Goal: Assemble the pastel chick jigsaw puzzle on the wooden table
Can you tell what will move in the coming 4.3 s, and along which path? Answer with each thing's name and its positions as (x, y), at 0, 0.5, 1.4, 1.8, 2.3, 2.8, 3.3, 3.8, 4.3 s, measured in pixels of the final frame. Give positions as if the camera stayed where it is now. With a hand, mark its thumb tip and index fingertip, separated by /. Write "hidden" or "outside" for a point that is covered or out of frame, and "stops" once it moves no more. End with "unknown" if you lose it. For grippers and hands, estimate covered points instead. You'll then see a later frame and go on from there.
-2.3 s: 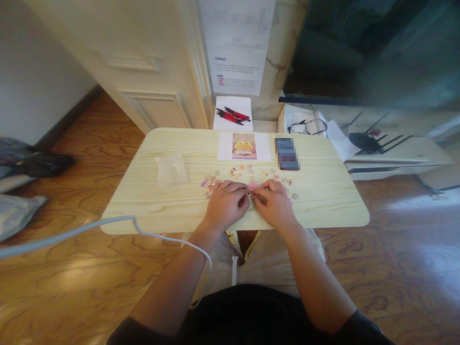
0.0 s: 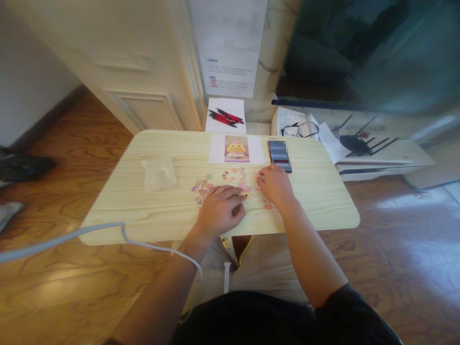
small pastel jigsaw piece: (259, 177) (256, 184) (254, 193) (260, 192) (274, 177) hidden hidden hidden hidden
small pink jigsaw piece: hidden hidden hidden hidden hidden (270, 178) (272, 175) (255, 193) (254, 194)
right hand: (259, 176)/(259, 176) (259, 185)/(255, 184) (257, 194)/(254, 192) (262, 194)/(259, 191) (272, 179)/(272, 178) (271, 179)/(272, 177) (272, 178)/(270, 176) (262, 194)/(254, 191) (259, 195)/(252, 193)

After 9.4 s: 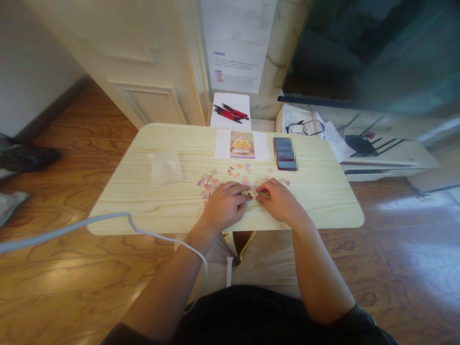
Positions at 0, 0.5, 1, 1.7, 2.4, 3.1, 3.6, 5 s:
right hand: (259, 196)/(258, 194) (265, 194)/(259, 193) (261, 190)/(259, 190) (261, 190)/(260, 190) (265, 188)/(256, 188) stops

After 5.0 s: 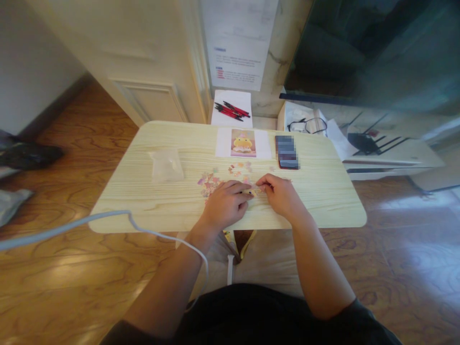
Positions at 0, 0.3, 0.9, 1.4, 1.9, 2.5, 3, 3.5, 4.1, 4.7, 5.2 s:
left hand: (245, 200)/(254, 199) (246, 200)/(254, 199) (245, 199)/(255, 199) (245, 200)/(255, 199) (246, 200)/(255, 199) (245, 200)/(255, 199) (245, 200)/(255, 198) (245, 201)/(254, 199) (230, 189)/(238, 180) (232, 189)/(233, 185) (236, 191)/(238, 188)
right hand: (267, 187)/(258, 186) (270, 188)/(259, 188) (268, 212)/(262, 210) (263, 194)/(261, 192) (265, 187)/(258, 190) (269, 188)/(260, 187) (270, 193)/(259, 191) (261, 192)/(259, 189) (261, 186)/(257, 184) (254, 193)/(249, 189) (256, 195)/(250, 191)

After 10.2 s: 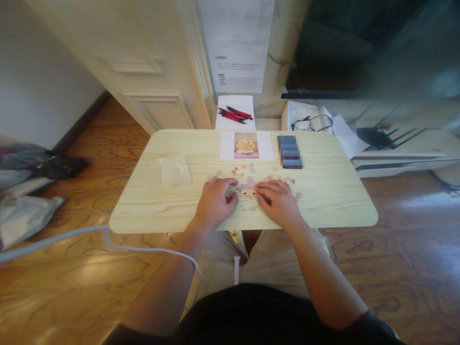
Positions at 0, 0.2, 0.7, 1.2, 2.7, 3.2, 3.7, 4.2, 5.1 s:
small pastel pink jigsaw piece: (237, 185) (237, 185) (239, 186) (238, 185) (237, 188) (237, 189) (238, 190) stops
left hand: (235, 194)/(237, 185) (230, 194)/(237, 185) (240, 192)/(240, 187) (238, 191)/(238, 184) (234, 199)/(237, 188) (234, 198)/(236, 191) (235, 196)/(238, 190) (237, 199)/(240, 199) (229, 190)/(229, 189)

